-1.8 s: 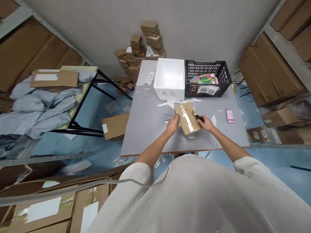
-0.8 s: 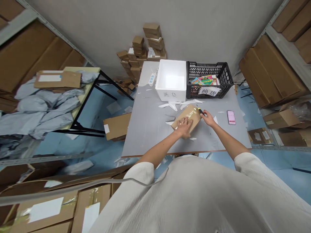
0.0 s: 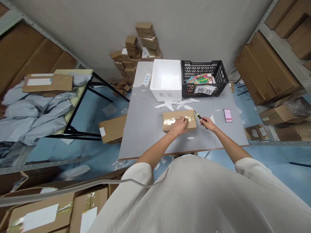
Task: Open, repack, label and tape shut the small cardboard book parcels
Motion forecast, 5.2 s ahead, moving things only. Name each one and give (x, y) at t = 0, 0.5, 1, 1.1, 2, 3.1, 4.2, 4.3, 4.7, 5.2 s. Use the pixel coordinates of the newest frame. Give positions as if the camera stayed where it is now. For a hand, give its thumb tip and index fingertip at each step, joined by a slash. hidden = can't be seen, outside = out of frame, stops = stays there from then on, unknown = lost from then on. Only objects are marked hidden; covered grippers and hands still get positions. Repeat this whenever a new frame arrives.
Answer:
left hand: (186, 130)/(188, 122) (186, 131)/(187, 121) (186, 130)/(188, 121) (186, 131)/(188, 121) (186, 130)/(188, 121) (186, 119)/(188, 111) (181, 130)/(179, 118) (177, 133)/(175, 119) (174, 131)/(168, 119) (176, 120)/(170, 114)
right hand: (199, 119)/(200, 121) (203, 120)/(204, 122) (201, 119)/(201, 120) (202, 119)/(201, 120) (202, 124)/(205, 125) (202, 123)/(200, 120) (201, 119)/(202, 117) (199, 120)/(200, 118) (196, 121)/(197, 121) (199, 114)/(201, 114)

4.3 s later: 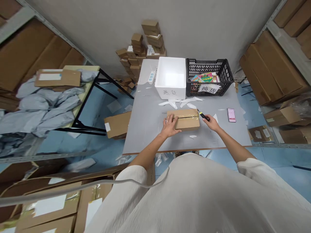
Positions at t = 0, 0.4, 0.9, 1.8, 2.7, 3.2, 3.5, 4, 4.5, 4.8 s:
small cardboard parcel box: (183, 119) (183, 118) (187, 121) (185, 112) (189, 126) (188, 120) (188, 117) stops
black and yellow utility knife: (204, 116) (201, 118) (205, 112) (201, 117) (209, 116) (205, 113) (201, 112) (185, 117) stops
left hand: (180, 131)/(179, 117) (177, 128)/(171, 117) (179, 118)/(174, 112) (177, 122)/(174, 117) (176, 122)/(173, 124) (177, 121)/(174, 116) (177, 117)/(173, 113) (177, 121)/(176, 115) (178, 121)/(177, 113) (178, 120)/(177, 112)
right hand: (202, 119)/(203, 117) (199, 120)/(200, 119) (203, 112)/(204, 113) (199, 117)/(201, 119) (207, 116)/(209, 118) (204, 114)/(204, 114) (201, 112)/(200, 115) (186, 117)/(186, 118) stops

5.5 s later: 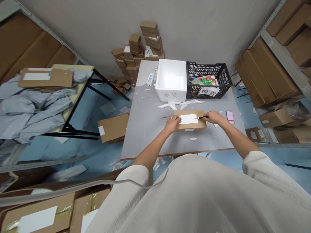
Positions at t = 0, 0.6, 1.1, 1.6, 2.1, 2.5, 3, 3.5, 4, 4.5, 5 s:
black and yellow utility knife: (203, 117) (212, 117) (214, 117) (217, 122) (216, 125) (216, 126) stops
left hand: (177, 123)/(182, 121) (184, 128)/(182, 120) (182, 128)/(181, 119) (182, 128)/(181, 121) (180, 128)/(180, 120) (182, 127)/(181, 119) (181, 127)/(184, 121) (183, 135)/(183, 127) (183, 138)/(183, 128) (182, 137)/(184, 126) (183, 135)/(184, 120)
right hand: (203, 118)/(204, 119) (211, 118)/(211, 119) (216, 117)/(216, 121) (216, 125)/(217, 122) (215, 128)/(215, 126) (205, 115)/(201, 113) (201, 113)/(199, 113) (202, 119)/(200, 112) (202, 106)/(204, 104) (195, 113)/(200, 106) (197, 114)/(199, 107)

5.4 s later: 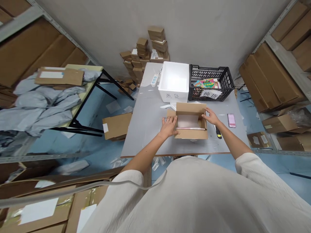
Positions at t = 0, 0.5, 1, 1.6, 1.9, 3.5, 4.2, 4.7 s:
book with red and white cover: hidden hidden (186, 127) (186, 126) (185, 126) (254, 124) (214, 127) (212, 130)
translucent white wrapping sheet: (188, 122) (188, 122) (188, 122) (187, 121) (187, 121) (239, 117) (212, 124) (209, 126)
right hand: (201, 115)/(203, 109) (215, 117)/(216, 114) (192, 128)/(191, 126) (194, 128)/(192, 127) (194, 128)/(193, 128) (263, 120)/(261, 120) (220, 127)/(219, 127) (216, 131)/(216, 131)

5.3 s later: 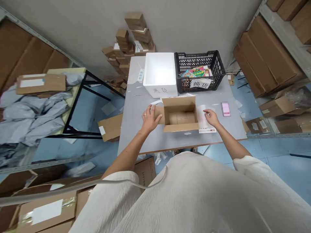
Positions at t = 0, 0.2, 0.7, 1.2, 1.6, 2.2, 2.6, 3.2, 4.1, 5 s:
small cardboard parcel box: (180, 115) (180, 115) (181, 112) (169, 104) (157, 100) (152, 102) stops
left hand: (161, 116)/(153, 104) (151, 119)/(148, 111) (170, 129)/(167, 115) (157, 121)/(156, 111) (145, 115)/(144, 106) (147, 115)/(144, 103) (171, 117)/(175, 109) (199, 121)/(197, 115) (204, 122)/(200, 118) (202, 115)/(199, 113)
right hand: (206, 114)/(202, 111) (204, 119)/(199, 113) (200, 125)/(195, 114) (185, 118)/(184, 108) (171, 113)/(170, 104) (171, 112)/(174, 102) (186, 113)/(186, 107) (210, 120)/(209, 116) (210, 122)/(209, 120) (203, 114)/(202, 112)

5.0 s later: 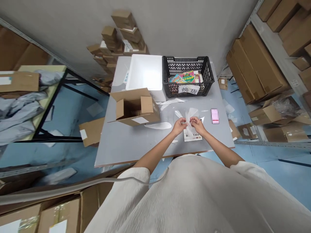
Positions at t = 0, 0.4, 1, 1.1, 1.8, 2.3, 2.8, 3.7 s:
translucent white wrapping sheet: (190, 120) (187, 111) (183, 114) (182, 113) (180, 105) (182, 73) (174, 71) (174, 71)
left hand: (189, 124)/(186, 121) (184, 116)/(180, 113) (181, 115)/(180, 111) (179, 114)/(177, 111) (179, 107)/(180, 106) (176, 93)/(176, 87) (178, 97)/(179, 93) (181, 120)/(181, 118)
right hand: (190, 123)/(189, 121) (188, 119)/(189, 113) (182, 117)/(181, 115) (183, 116)/(183, 111) (182, 106)/(182, 99) (190, 78)/(189, 74) (186, 82)/(186, 76) (196, 121)/(194, 119)

